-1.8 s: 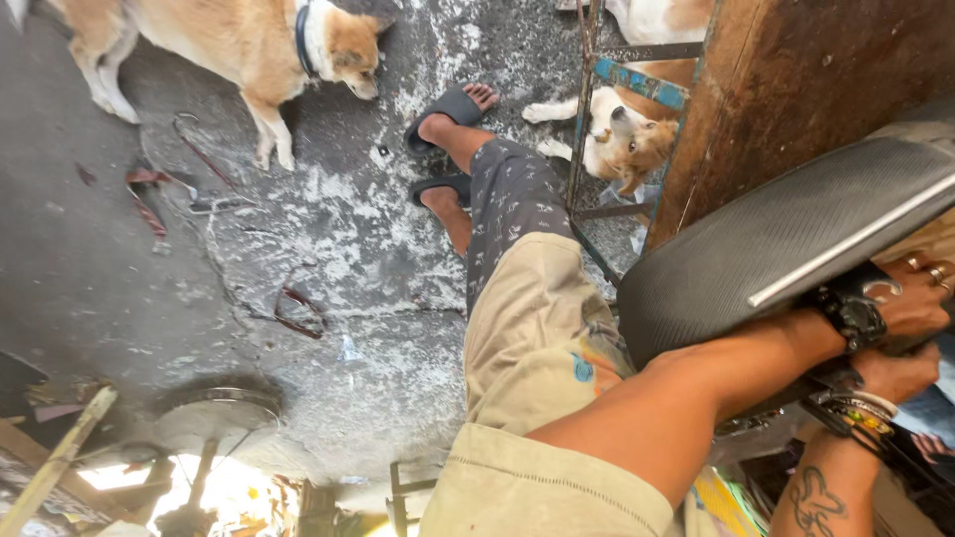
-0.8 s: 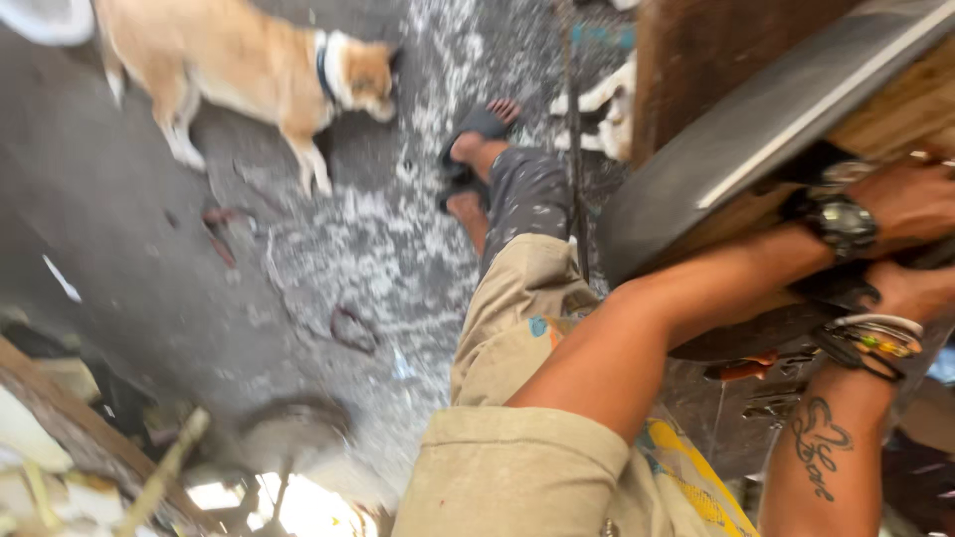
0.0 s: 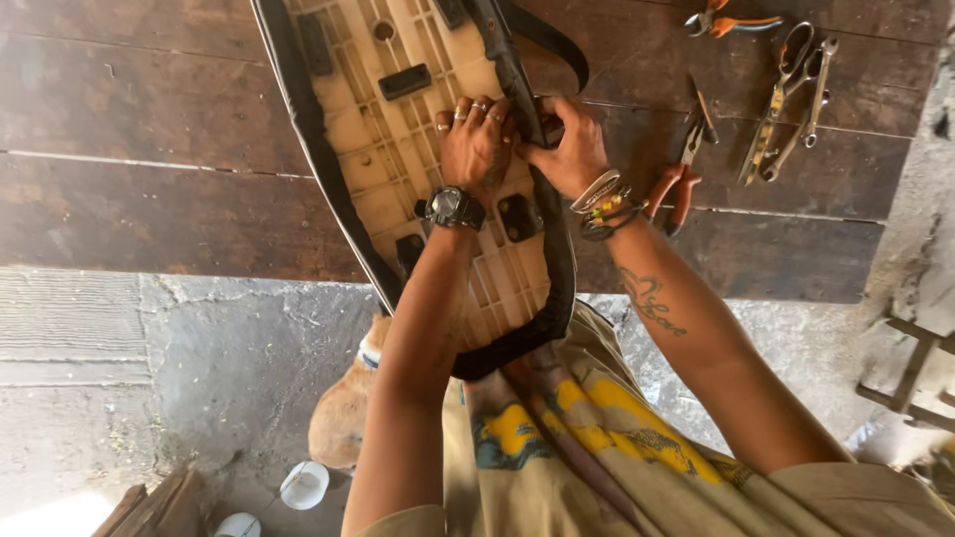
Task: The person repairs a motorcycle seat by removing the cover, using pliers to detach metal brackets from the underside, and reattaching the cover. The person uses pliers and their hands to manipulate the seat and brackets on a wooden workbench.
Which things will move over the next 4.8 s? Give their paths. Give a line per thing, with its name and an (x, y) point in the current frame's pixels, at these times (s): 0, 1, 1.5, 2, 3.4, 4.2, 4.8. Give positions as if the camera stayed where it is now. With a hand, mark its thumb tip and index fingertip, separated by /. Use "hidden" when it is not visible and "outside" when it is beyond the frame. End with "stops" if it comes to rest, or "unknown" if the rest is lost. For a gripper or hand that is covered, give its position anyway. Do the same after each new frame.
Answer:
motorcycle seat with black cover and tan plastic base: (418, 134) (366, 131) (378, 145) (376, 142) (391, 135) (417, 116) (417, 112)
black seat strap with metal end brackets: (555, 42) (516, 51) (524, 53) (539, 52) (541, 34) (548, 142) (552, 153)
left hand: (515, 124)/(511, 96) (460, 155)/(458, 130) (477, 168)/(475, 141) (475, 168)/(469, 137) (485, 155)/(482, 131) (500, 130)/(492, 100) (506, 123)/(497, 96)
right hand: (507, 141)/(522, 103) (476, 126)/(473, 139) (494, 138)/(491, 148) (493, 140)/(487, 147) (504, 130)/(500, 130) (501, 87)/(508, 121) (509, 93)/(498, 111)

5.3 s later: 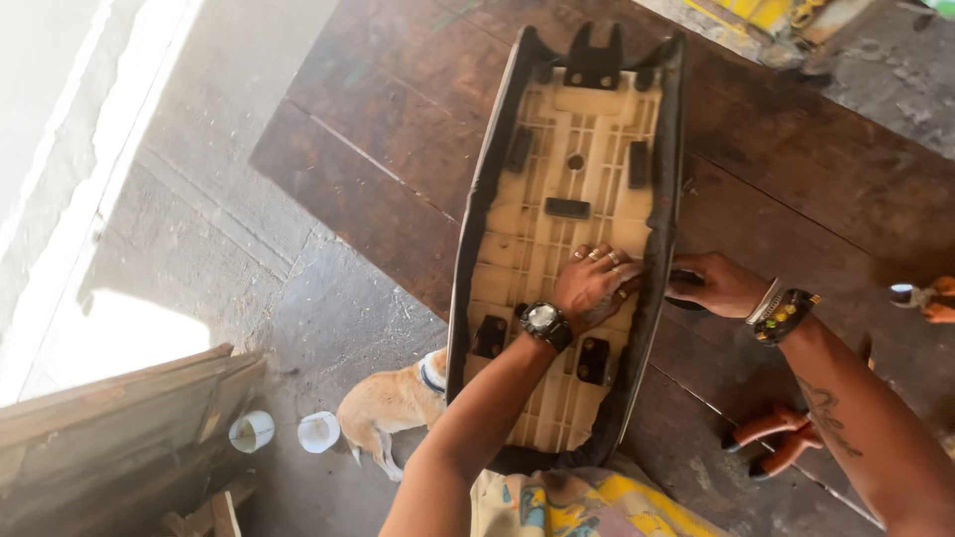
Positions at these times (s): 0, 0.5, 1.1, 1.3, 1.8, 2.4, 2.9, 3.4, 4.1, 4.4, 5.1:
motorcycle seat with black cover and tan plastic base: (564, 236) (553, 249) stops
black seat strap with metal end brackets: (682, 298) (668, 317) stops
left hand: (632, 285)/(645, 262) (626, 302)/(637, 278) (616, 311)/(627, 287) (618, 310)/(629, 288) (620, 305)/(630, 288) (619, 314)/(632, 291) (621, 312)/(630, 287) (621, 312)/(629, 287) (618, 314)/(629, 287) (622, 307)/(629, 287) (620, 304)/(633, 283)
right hand: (654, 288)/(642, 268) (643, 289)/(628, 291) (645, 307)/(643, 312) (649, 303)/(640, 306) stops

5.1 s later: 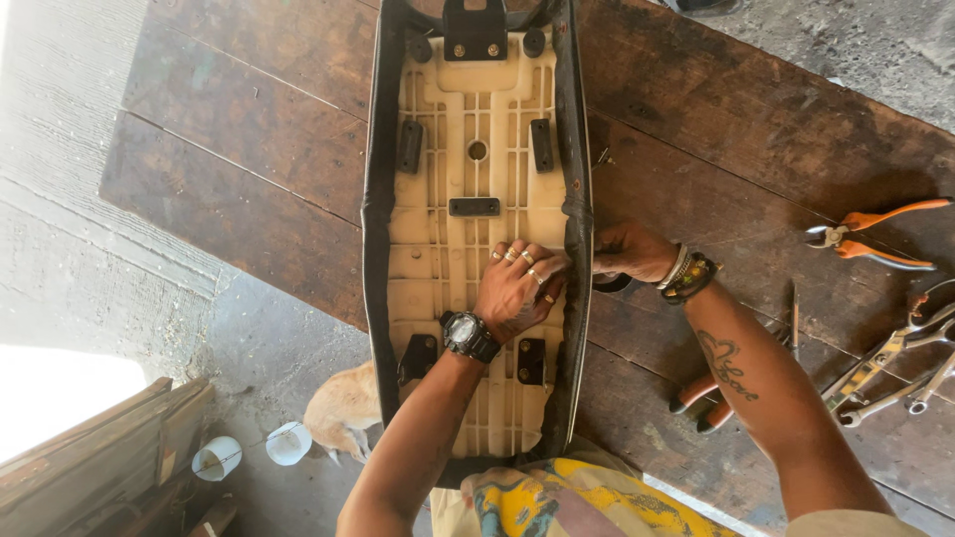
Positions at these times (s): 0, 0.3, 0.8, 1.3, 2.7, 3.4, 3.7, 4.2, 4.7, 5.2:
motorcycle seat with black cover and tan plastic base: (475, 233) (476, 232) (475, 231) (474, 232) (473, 232) (475, 231) (478, 230) (519, 213) (555, 210) (555, 214)
black seat strap with metal end brackets: (612, 283) (613, 283) (612, 281) (612, 281) (609, 281) (611, 282) (615, 276) (653, 268) (663, 219) (675, 167)
left hand: (558, 278)/(566, 257) (557, 281)/(565, 258) (559, 277)/(565, 256) (556, 283)/(565, 259) (557, 279)/(563, 257) (558, 281)/(563, 255) (558, 285)/(566, 254) (594, 291)/(610, 249) (634, 269)/(647, 242) (639, 280)/(644, 252)
right hand: (582, 264)/(581, 270) (584, 264)/(580, 268) (583, 266)/(582, 269) (581, 264)/(585, 270) (579, 264)/(575, 268) (581, 261)/(575, 264) (593, 265)/(589, 250) (604, 214)/(628, 133) (653, 198)/(665, 133) (660, 195)/(667, 142)

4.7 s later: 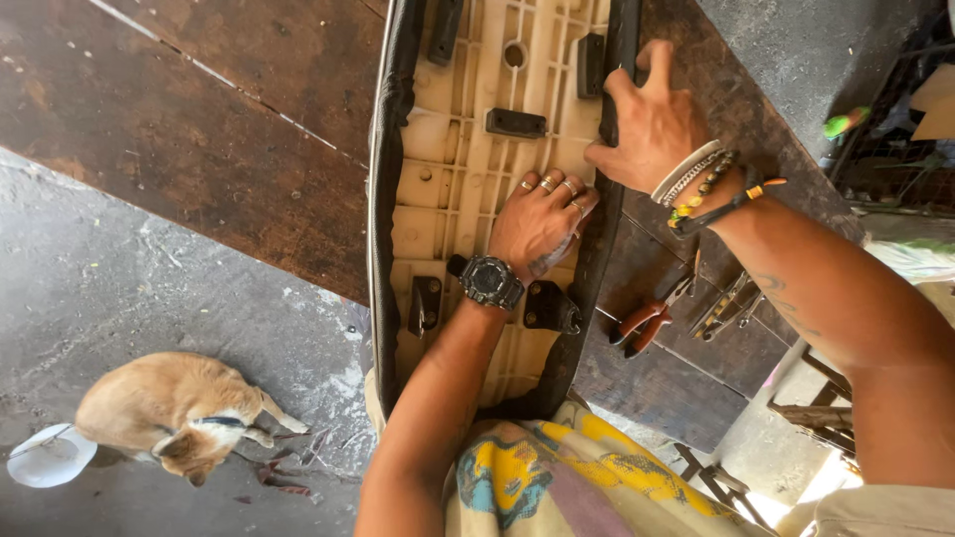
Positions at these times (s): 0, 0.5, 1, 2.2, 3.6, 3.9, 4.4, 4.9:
motorcycle seat with black cover and tan plastic base: (504, 152) (505, 156) (514, 155) (470, 166) (434, 162) (437, 161) (441, 161) (433, 161)
black seat strap with metal end brackets: (605, 174) (622, 125) (628, 141) (589, 234) (544, 248) (555, 244) stops
left hand: (576, 218)/(593, 193) (581, 229)/(591, 202) (589, 231)/(607, 205) (547, 247)/(563, 205) (521, 229)/(530, 208) (517, 238)/(533, 203) stops
right hand: (600, 152)/(622, 91) (606, 150)/(622, 100) (619, 162)/(617, 108) (579, 223)/(566, 205) (536, 218)/(525, 215) (548, 217)/(536, 213) (548, 222)/(535, 210) (541, 234)/(528, 215)

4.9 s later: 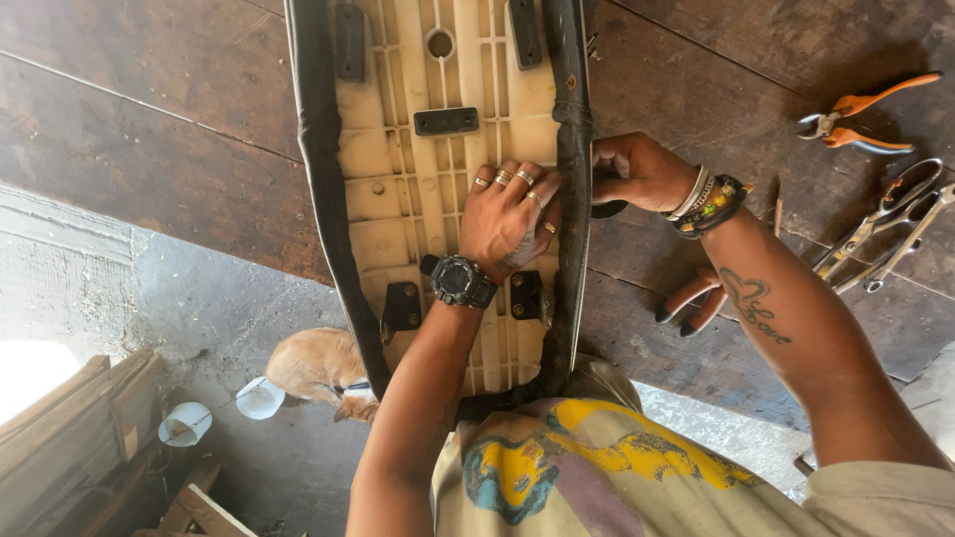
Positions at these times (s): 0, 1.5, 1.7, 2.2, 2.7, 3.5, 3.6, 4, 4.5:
motorcycle seat with black cover and tan plastic base: (446, 148) (448, 146) (447, 145) (444, 147) (434, 149) (429, 147) stops
black seat strap with metal end brackets: (609, 209) (610, 208) (612, 207) (598, 230) (580, 233) (565, 232) (564, 233) (566, 230) (566, 224)
left hand: (552, 208)/(558, 173) (548, 207)/(557, 174) (550, 203)/(557, 171) (546, 201)/(549, 171) (529, 199)/(537, 173) (518, 200)/(533, 169) (522, 194)/(533, 169) (523, 194)/(530, 169) (508, 180)/(511, 156)
right hand: (585, 199)/(571, 179) (590, 196)/(576, 180) (587, 185)/(578, 184) (582, 173)/(563, 179) (570, 184)/(557, 181) (560, 176)/(547, 172) (558, 179)/(546, 175) (560, 175)/(547, 169) (567, 172)/(560, 167)

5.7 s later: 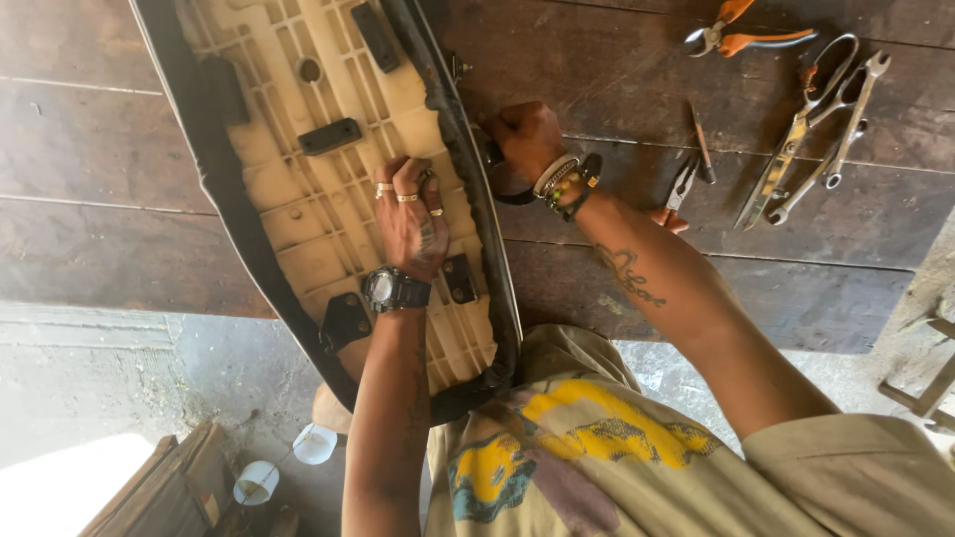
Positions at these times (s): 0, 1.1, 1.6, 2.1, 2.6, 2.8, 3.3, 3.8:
motorcycle seat with black cover and tan plastic base: (340, 161) (337, 161) (319, 158) (333, 162) stops
black seat strap with metal end brackets: (515, 197) (505, 220) (644, 266) (903, 254) (713, 223) (717, 221) (712, 219) (720, 217)
left hand: (423, 177)/(421, 160) (430, 166)/(424, 151) (400, 171)/(400, 154) (439, 209)/(438, 196) (634, 282)/(641, 264) (634, 281)/(639, 263) (623, 283)/(628, 275) (621, 323)/(619, 250)
right hand: (483, 118)/(500, 138) (470, 122)/(464, 141) (806, 181)/(782, 228) outside (694, 236)/(649, 264) (690, 235)/(647, 266) (675, 229)/(633, 255) (692, 218)/(643, 249)

